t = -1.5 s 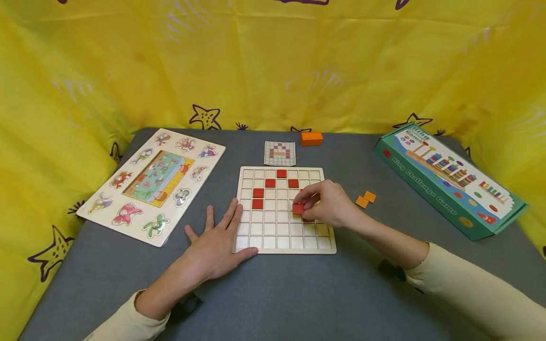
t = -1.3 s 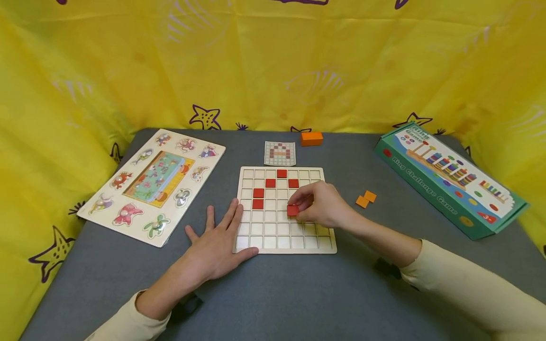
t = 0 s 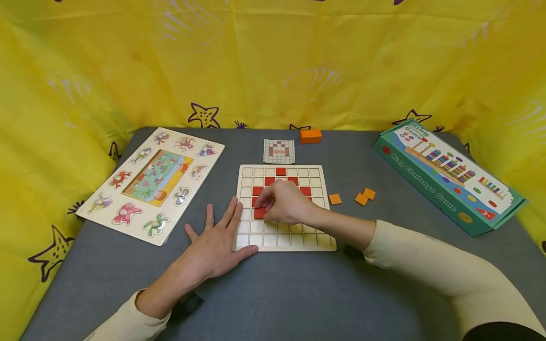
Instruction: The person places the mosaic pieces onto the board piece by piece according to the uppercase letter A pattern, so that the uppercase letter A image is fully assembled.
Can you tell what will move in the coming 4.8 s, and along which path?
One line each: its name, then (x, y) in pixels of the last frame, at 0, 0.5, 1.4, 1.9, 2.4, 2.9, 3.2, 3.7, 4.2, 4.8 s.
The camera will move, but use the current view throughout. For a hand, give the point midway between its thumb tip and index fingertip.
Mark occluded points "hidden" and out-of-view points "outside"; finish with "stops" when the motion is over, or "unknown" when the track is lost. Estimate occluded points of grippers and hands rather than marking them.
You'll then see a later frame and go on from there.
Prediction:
right hand: (258, 216) (255, 217) (254, 217) (259, 214) (284, 203) (317, 195) (327, 196) (332, 200) stops

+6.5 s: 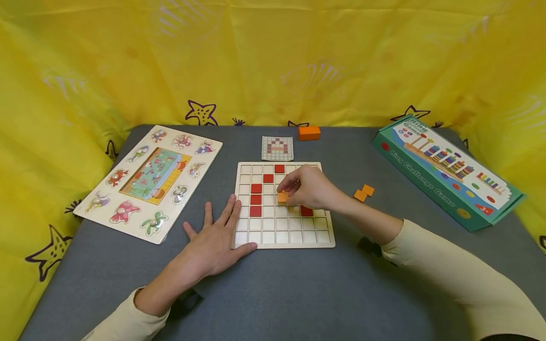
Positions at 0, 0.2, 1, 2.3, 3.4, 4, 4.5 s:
orange square mosaic tile: (282, 197) (278, 198) (269, 199) stops
right hand: (280, 200) (275, 201) (267, 202) (266, 202) (272, 199) (291, 198) (312, 196)

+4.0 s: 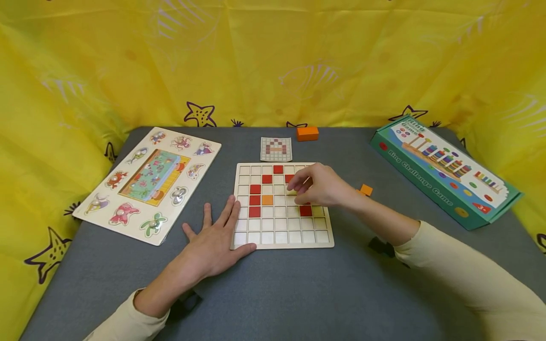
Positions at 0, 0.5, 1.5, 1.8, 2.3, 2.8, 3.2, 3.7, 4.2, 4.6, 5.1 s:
orange square mosaic tile: (358, 195) (358, 195) (358, 195) (358, 195) (358, 195) (355, 201) (352, 202) (345, 199) (332, 195) (318, 194) (300, 195)
right hand: (290, 198) (311, 196) (352, 196) (358, 198) (358, 198) (353, 202) (351, 204) (344, 200) (330, 196) (315, 196) (298, 198)

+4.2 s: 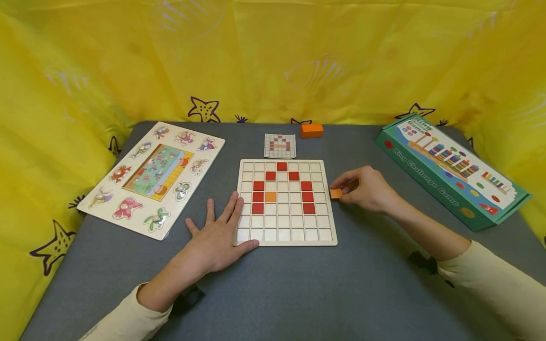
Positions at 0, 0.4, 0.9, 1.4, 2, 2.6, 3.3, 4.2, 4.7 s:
orange square mosaic tile: (336, 193) (322, 192) (303, 193) (291, 196) (285, 196) stops
right hand: (334, 195) (319, 194) (302, 196) (289, 198) (282, 200) (281, 201) (282, 199) (320, 189) (346, 185)

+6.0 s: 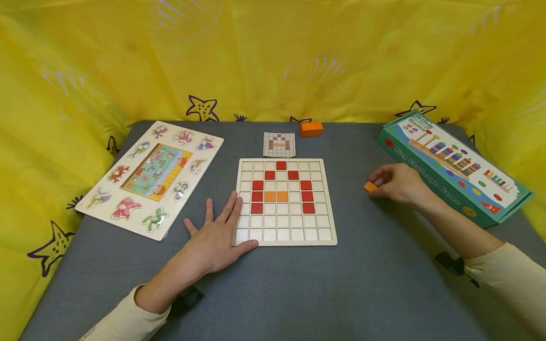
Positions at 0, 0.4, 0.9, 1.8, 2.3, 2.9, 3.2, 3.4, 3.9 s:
orange square mosaic tile: (370, 188) (370, 187) (366, 185) (339, 182) (319, 187) (299, 195) (296, 195) stops
right hand: (368, 189) (369, 189) (365, 186) (337, 183) (316, 189) (296, 198) stops

